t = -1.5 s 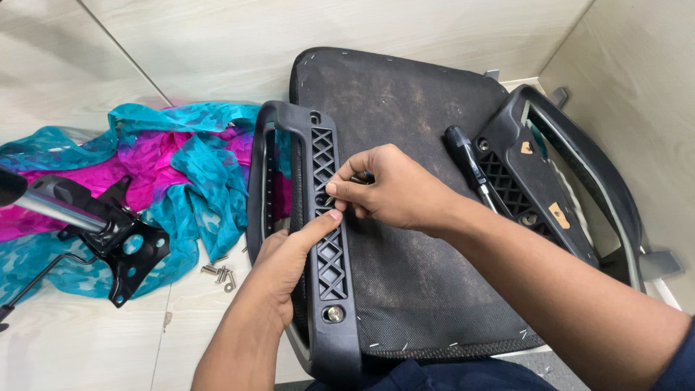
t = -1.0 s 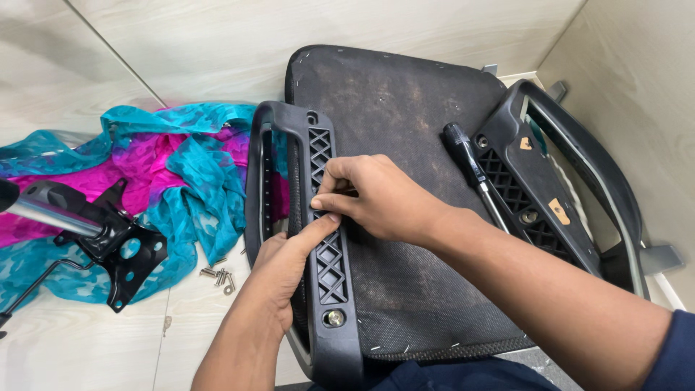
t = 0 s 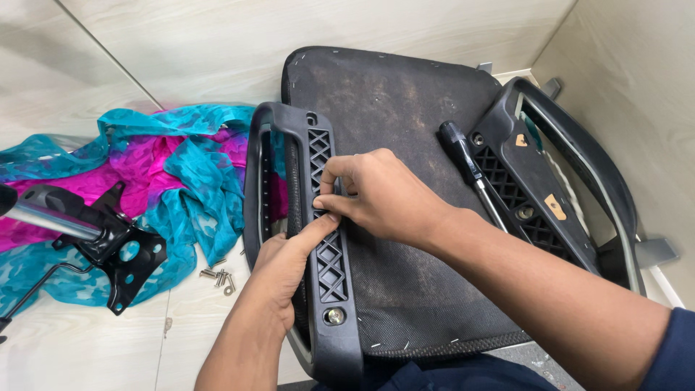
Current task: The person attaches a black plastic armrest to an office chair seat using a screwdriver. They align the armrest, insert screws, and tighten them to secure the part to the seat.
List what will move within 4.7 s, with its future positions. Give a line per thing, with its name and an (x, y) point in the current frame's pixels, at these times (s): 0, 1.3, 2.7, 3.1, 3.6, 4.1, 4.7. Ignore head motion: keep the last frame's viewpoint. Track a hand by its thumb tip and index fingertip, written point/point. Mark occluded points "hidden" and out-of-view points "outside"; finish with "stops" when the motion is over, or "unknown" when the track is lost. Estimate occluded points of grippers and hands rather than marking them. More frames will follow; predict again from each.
right hand: (318, 201)/(330, 195) (332, 209)/(330, 200) (332, 210)/(332, 201) (328, 212)/(335, 201) (326, 211)/(335, 207) (358, 170)/(351, 176) (350, 129)/(355, 117)

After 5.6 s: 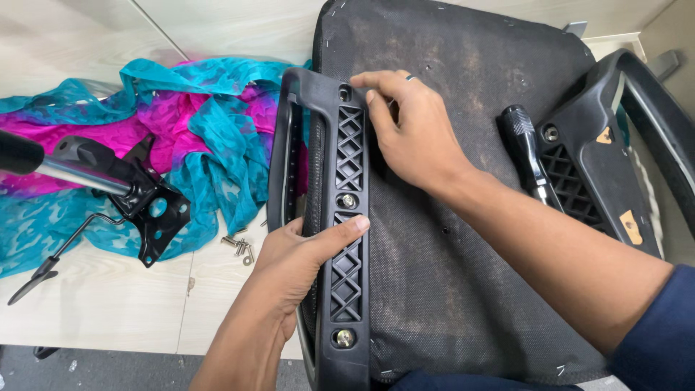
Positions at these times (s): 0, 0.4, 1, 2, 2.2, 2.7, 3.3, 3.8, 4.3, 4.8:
silver screw: (366, 94) (355, 90) (344, 96) hidden hidden hidden hidden hidden hidden hidden
right hand: (367, 92)/(353, 75) (360, 88)/(356, 77) (349, 92)/(343, 84) (349, 96)/(347, 95) (348, 98)/(349, 94) (347, 97)/(348, 93) (346, 98)/(345, 92) (348, 100)/(349, 93) stops

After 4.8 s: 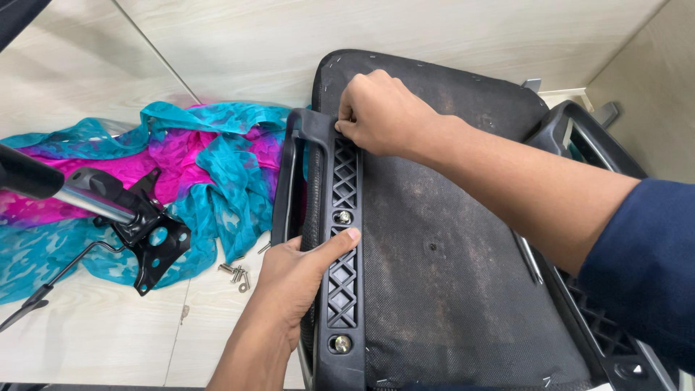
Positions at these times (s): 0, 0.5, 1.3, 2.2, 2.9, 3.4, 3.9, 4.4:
black-handled screwdriver: (528, 254) (528, 254) (528, 254) (528, 254) (484, 177) (461, 190) (443, 78) (408, 57)
black plastic armrest: (326, 239) (326, 241) (324, 243) (317, 244) (319, 253) (323, 250) stops
left hand: (353, 232)/(347, 246) (353, 235)/(348, 252) (328, 218)/(345, 247) (350, 232)/(349, 246) (351, 240)/(348, 252) (353, 237)/(353, 251) stops
right hand: (346, 126)/(350, 123) (344, 132)/(352, 127) (357, 160)/(352, 148) (420, 173)/(420, 152) (479, 189)/(498, 161) (450, 150)/(468, 103) (454, 42)/outside (421, 22)/outside

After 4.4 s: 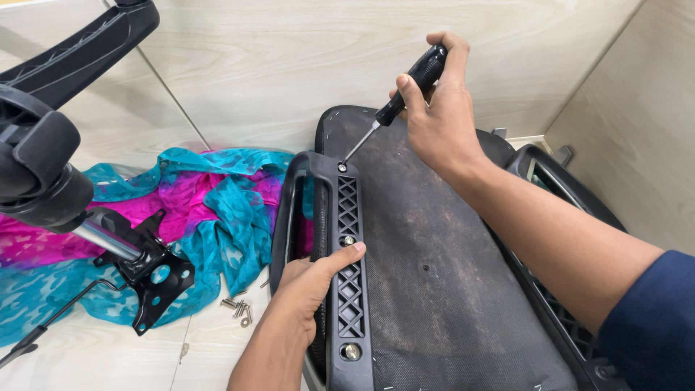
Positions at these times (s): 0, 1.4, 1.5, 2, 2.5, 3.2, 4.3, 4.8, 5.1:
black-handled screwdriver: (400, 100) (368, 98) (363, 99) (357, 101) (374, 91) (399, 87) (418, 87) (417, 107) (408, 95)
black plastic armrest: (331, 264) (327, 259) (326, 260) (320, 261) (329, 257) (323, 255) stops
left hand: (359, 252)/(356, 264) (353, 248)/(350, 260) (353, 248)/(352, 261) (349, 248)/(346, 251) (323, 215)/(348, 239) (349, 190)/(345, 220) (342, 179)/(338, 197) (345, 180)/(326, 203) (345, 181)/(326, 205)
right hand: (404, 79)/(429, 39) (384, 61)/(380, 14) (375, 64)/(378, 21) (375, 73)/(377, 37) (380, 65)/(379, 30) (387, 82)/(384, 47) (378, 106)/(384, 86) (383, 130)/(391, 119) (380, 90)/(394, 86)

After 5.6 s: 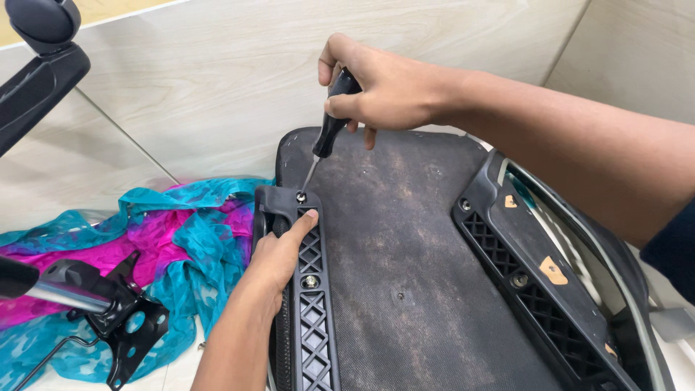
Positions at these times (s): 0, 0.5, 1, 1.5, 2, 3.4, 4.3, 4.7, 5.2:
left hand: (314, 215)/(300, 234) (314, 215)/(305, 239) (317, 217)/(321, 241) (317, 219)/(322, 236) (316, 220)/(321, 238) (314, 219)/(318, 240) stops
right hand: (322, 103)/(319, 79) (320, 101)/(328, 87) (320, 106)/(326, 88) (335, 116)/(329, 94) (320, 119)/(330, 97) (321, 111)/(324, 87) (323, 110)/(328, 93) (326, 109)/(331, 90) (336, 122)/(323, 97)

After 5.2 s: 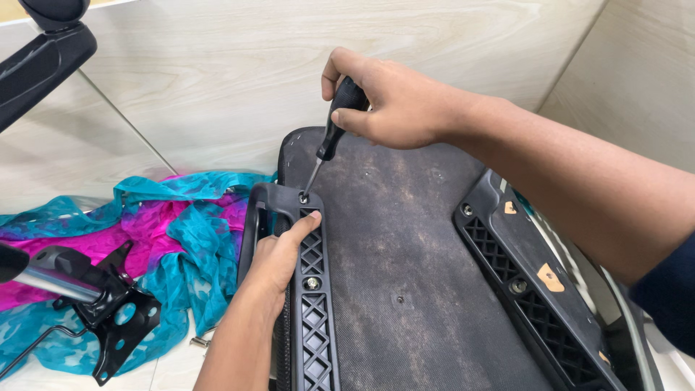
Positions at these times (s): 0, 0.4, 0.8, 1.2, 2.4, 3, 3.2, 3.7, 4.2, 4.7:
black-handled screwdriver: (333, 133) (320, 131) (318, 125) (316, 123) (323, 130) (317, 131) (318, 139) (320, 147) (318, 153) (318, 147)
left hand: (316, 217)/(316, 242) (316, 218)/(317, 240) (315, 219)/(318, 240) (315, 219)/(319, 241) (317, 212)/(313, 220) (315, 208)/(311, 216) (314, 208)/(310, 217) (313, 208)/(311, 214) (316, 207)/(315, 214) (316, 207)/(316, 217)
right hand: (346, 120)/(334, 94) (321, 115)/(320, 86) (318, 105)/(313, 80) (303, 100)/(318, 83) (310, 115)/(314, 90) (305, 117)/(317, 97) (325, 140)/(326, 120) (330, 146)/(333, 134) (334, 160)/(339, 141) (328, 155)/(344, 137)

